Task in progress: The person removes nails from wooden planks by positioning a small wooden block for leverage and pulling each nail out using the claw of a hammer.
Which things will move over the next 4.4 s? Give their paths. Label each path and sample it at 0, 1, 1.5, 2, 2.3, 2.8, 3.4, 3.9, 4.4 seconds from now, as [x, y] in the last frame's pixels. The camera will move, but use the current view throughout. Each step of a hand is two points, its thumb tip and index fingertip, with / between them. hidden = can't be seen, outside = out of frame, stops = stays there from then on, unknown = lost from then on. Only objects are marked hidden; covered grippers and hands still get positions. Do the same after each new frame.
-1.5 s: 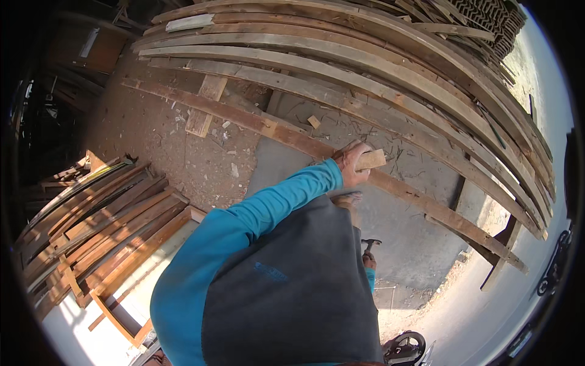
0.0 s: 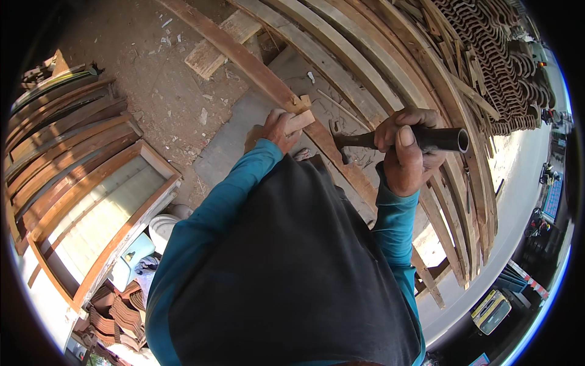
claw hammer with dark pipe handle: [379, 140] [280, 48] [276, 60] [256, 57] [266, 60] [267, 61] [280, 71] [293, 83] [295, 83]
small wooden block: [299, 122] [289, 110] [291, 113] [290, 114] [304, 118] stops
left hand: [299, 132]/[293, 114] [294, 120]/[286, 103] [295, 121]/[288, 106] [293, 114]/[275, 101] [277, 64]/[251, 73] [278, 65]/[248, 70] stops
right hand: [405, 129]/[402, 117] [267, 10]/[275, 22] [240, 10]/[256, 20] [231, 17]/[237, 24] outside/[240, 12] [227, 2]/[241, 22] [276, 28]/[290, 53] [295, 36]/[306, 61] [287, 43]/[304, 67]

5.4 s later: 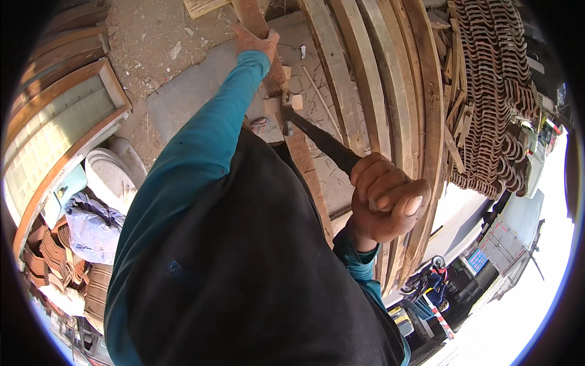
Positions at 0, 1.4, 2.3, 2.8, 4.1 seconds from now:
claw hammer with dark pipe handle: [331, 148] [366, 220] [369, 215] [389, 248] [381, 221]
small wooden block: [282, 104] [290, 105] [286, 117] [308, 130] [291, 113]
left hand: [275, 32]/[243, 26] [275, 118]/[275, 99] [276, 127]/[272, 109] [300, 137]/[305, 131] [284, 124]/[277, 107]
right hand: [408, 196]/[380, 198] [356, 223]/[359, 229] [396, 234]/[382, 231] [424, 270]/[410, 263] [427, 211]/[406, 203]

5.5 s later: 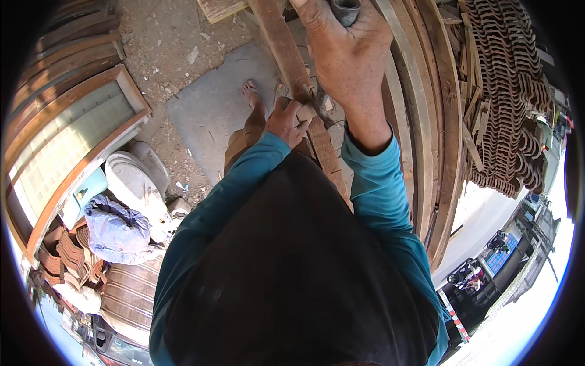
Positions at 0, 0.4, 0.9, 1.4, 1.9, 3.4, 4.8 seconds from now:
claw hammer with dark pipe handle: [333, 59] [387, 125] [379, 145] [374, 134] [396, 178] [422, 244] [389, 277]
small wooden block: [307, 112] [308, 122] [307, 129] [308, 119] [311, 110] [336, 131] [311, 151]
left hand: [308, 123]/[299, 109] [308, 127]/[300, 113] [310, 134]/[303, 120] [310, 127]/[302, 112] [309, 123]/[301, 108] [334, 142]/[332, 135] [313, 163]/[308, 149]
right hand: outside/[309, 16] [363, 74]/[368, 95] [372, 88]/[380, 114] [398, 140]/[396, 160] [423, 181]/[410, 187] [443, 253]/[431, 252] [405, 272]/[396, 269]

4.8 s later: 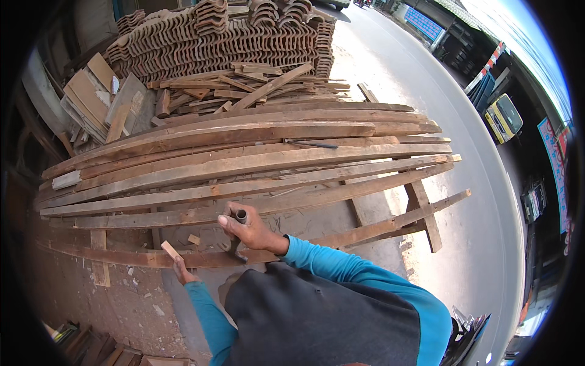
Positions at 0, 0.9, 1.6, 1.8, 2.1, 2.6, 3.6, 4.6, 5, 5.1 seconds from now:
claw hammer with dark pipe handle: [237, 236] [155, 223] [154, 242] [175, 266] [167, 233] [164, 220] [160, 235] [167, 230] [178, 239] [175, 238]
small wooden block: [170, 251] [173, 234] [180, 246] [174, 231] [177, 251] [220, 239] [221, 245] [225, 239] [230, 241] [223, 241]
left hand: [175, 254]/[176, 251] [178, 241]/[179, 240] [188, 233]/[177, 237] [180, 234]/[174, 234] [186, 256]/[182, 255] [228, 247]/[215, 246] [224, 244]/[213, 246] [231, 247]/[220, 248] [236, 244]/[224, 246] [230, 243]/[218, 244]
right hand: [221, 216]/[231, 223] [120, 200]/[129, 203] [139, 247]/[151, 242] [160, 286]/[165, 279] [137, 218]/[151, 220] [121, 205]/[132, 208] [133, 235]/[146, 230] [140, 225]/[153, 225] [159, 216]/[172, 217] [155, 209]/[166, 213]

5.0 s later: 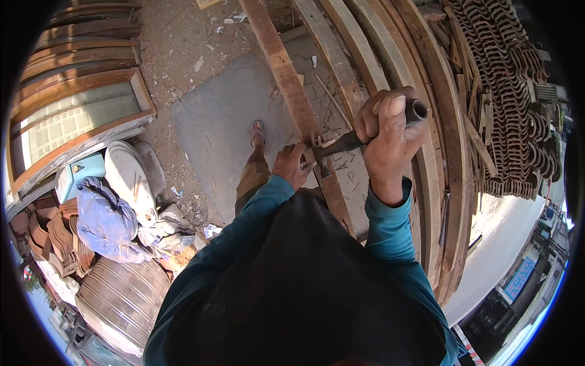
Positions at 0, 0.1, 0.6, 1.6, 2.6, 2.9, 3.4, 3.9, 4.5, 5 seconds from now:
claw hammer with dark pipe handle: [349, 141] [347, 132] [338, 114] [365, 232] [403, 245] [391, 263] [366, 218] [311, 62] [322, 63] [363, 113]
small wooden block: [313, 155] [310, 146] [311, 152] [332, 172] [324, 146] [346, 150] [338, 116] [194, 90] [198, 96] [201, 101]
left hand: [311, 164]/[303, 150] [311, 155]/[303, 141] [308, 168]/[302, 152] [323, 185]/[317, 167] [315, 156]/[316, 153] [335, 156]/[341, 153] [327, 127]/[321, 105] [186, 97]/[186, 91] [192, 118]/[193, 117] [199, 105]/[201, 100]
right hand: [393, 100]/[379, 112] [405, 91]/[383, 100] [324, 64]/[333, 81] [414, 246]/[408, 238] [436, 269]/[423, 264] [422, 287]/[409, 280] [407, 216]/[391, 218] [295, 52]/[314, 62] [303, 51]/[319, 63] [363, 93]/[362, 103]

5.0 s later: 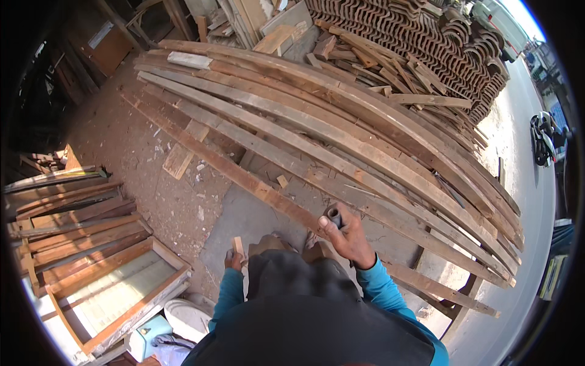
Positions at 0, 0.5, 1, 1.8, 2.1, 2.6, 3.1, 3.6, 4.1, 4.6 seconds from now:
claw hammer with dark pipe handle: [331, 222] [276, 194] [184, 155] [166, 141] [123, 116] [111, 127] [125, 98] [127, 95] [119, 101] [155, 93]
small wooden block: [239, 247] [266, 212] [214, 199] [184, 170] [146, 143] [137, 112] [147, 115] stops
left hand: [239, 251]/[238, 246] [266, 221]/[257, 210] [217, 205]/[210, 200] [184, 172]/[183, 175] [146, 142]/[147, 146] [135, 112]/[140, 114] [148, 113]/[146, 117] [146, 107]/[143, 113] [149, 108]/[146, 116] [146, 110]/[146, 117]
right hand: [323, 217]/[329, 214] [281, 161]/[287, 169] [179, 128]/[190, 135] [161, 110]/[172, 119] [119, 108]/[126, 110] [108, 130]/[113, 124] [129, 71]/[133, 78] [128, 85]/[132, 87] [115, 104]/[119, 101] [160, 59]/[160, 66]

